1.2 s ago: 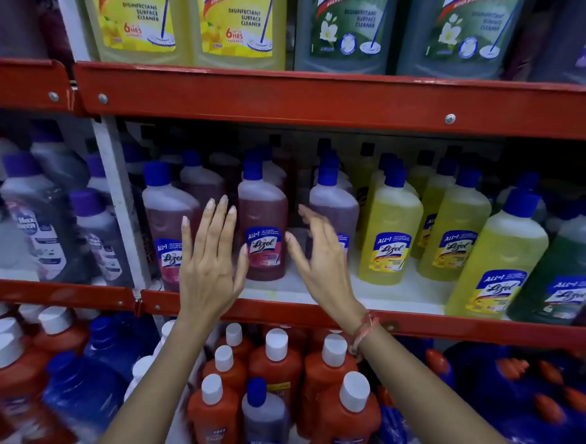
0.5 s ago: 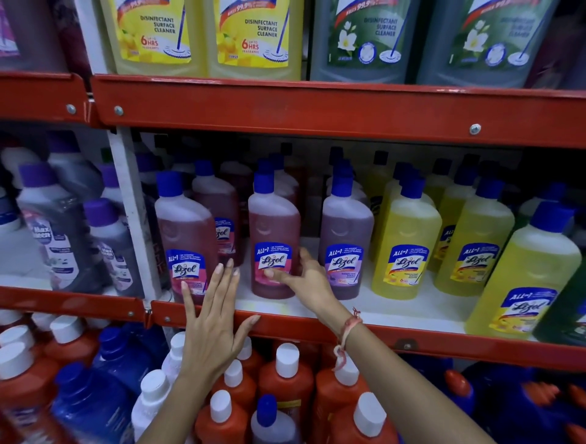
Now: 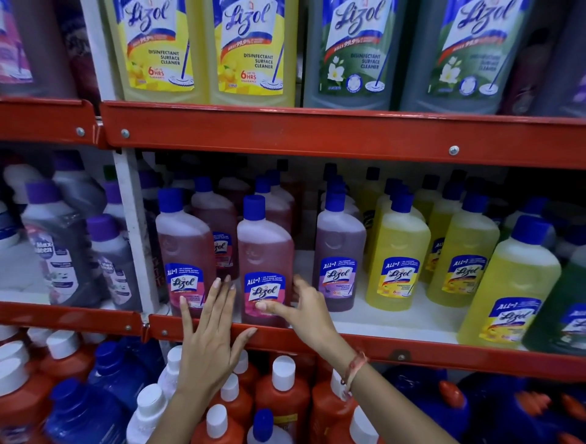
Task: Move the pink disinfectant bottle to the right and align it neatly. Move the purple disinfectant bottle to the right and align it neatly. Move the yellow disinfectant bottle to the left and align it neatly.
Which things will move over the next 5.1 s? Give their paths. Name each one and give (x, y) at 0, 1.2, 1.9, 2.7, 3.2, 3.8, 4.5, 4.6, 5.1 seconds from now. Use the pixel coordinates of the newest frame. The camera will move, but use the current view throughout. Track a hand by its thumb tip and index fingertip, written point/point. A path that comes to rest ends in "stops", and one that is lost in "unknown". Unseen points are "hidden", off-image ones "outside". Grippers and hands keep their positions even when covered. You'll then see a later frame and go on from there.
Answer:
purple Lizol disinfectant bottle: (339, 254) (341, 258) (342, 273) stops
yellow Lizol disinfectant bottle: (398, 255) (398, 255) (398, 255) (399, 255) (402, 269) (406, 279) stops
left hand: (252, 322)/(231, 287) (252, 323)/(232, 292) (250, 325)/(229, 296) (251, 326)/(229, 296) (250, 326)/(229, 297) (252, 328)/(227, 302) (231, 301)/(244, 281) (235, 306)/(250, 283) (226, 301)/(254, 290)
right hand: (256, 305)/(275, 280) (335, 287)/(351, 266) (339, 308)/(351, 278) (393, 277)/(411, 261) (394, 294)/(409, 274) (400, 310)/(422, 285) (273, 326)/(297, 287) (264, 330)/(279, 293) (268, 331)/(279, 295)

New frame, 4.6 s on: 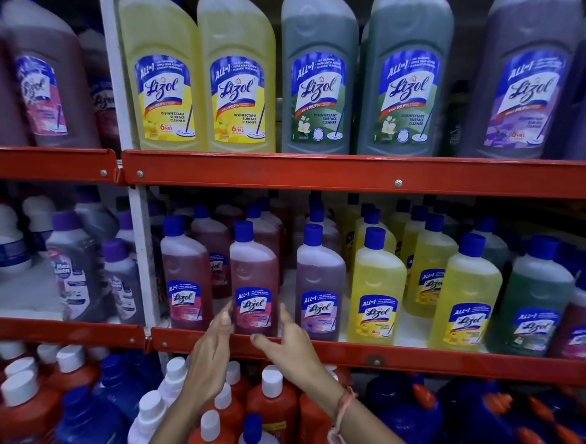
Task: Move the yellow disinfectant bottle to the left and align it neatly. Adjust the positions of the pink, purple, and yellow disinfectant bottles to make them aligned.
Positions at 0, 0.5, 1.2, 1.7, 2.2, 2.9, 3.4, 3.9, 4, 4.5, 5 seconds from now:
yellow Lizol disinfectant bottle: (376, 288) (376, 288) (376, 288) (376, 288) (376, 288) (376, 288) (377, 287) (384, 287) (383, 288) (395, 290) (395, 290)
left hand: (227, 313)/(241, 296) (219, 309)/(244, 302) (215, 307)/(243, 302) (269, 313)/(282, 301) (300, 307)/(306, 296) (300, 309)/(309, 297) (374, 326)/(359, 309) (365, 315)/(378, 310) (365, 308)/(375, 305) (362, 305)/(373, 301) (358, 301)/(377, 303)
right hand: (252, 336)/(267, 305) (256, 337)/(267, 307) (263, 336)/(273, 297) (336, 325)/(343, 302) (323, 330)/(341, 307) (340, 328)/(351, 309) (387, 320)/(400, 307) (402, 315)/(406, 304) (403, 314)/(405, 304) (430, 306)/(411, 308) (435, 306)/(413, 309)

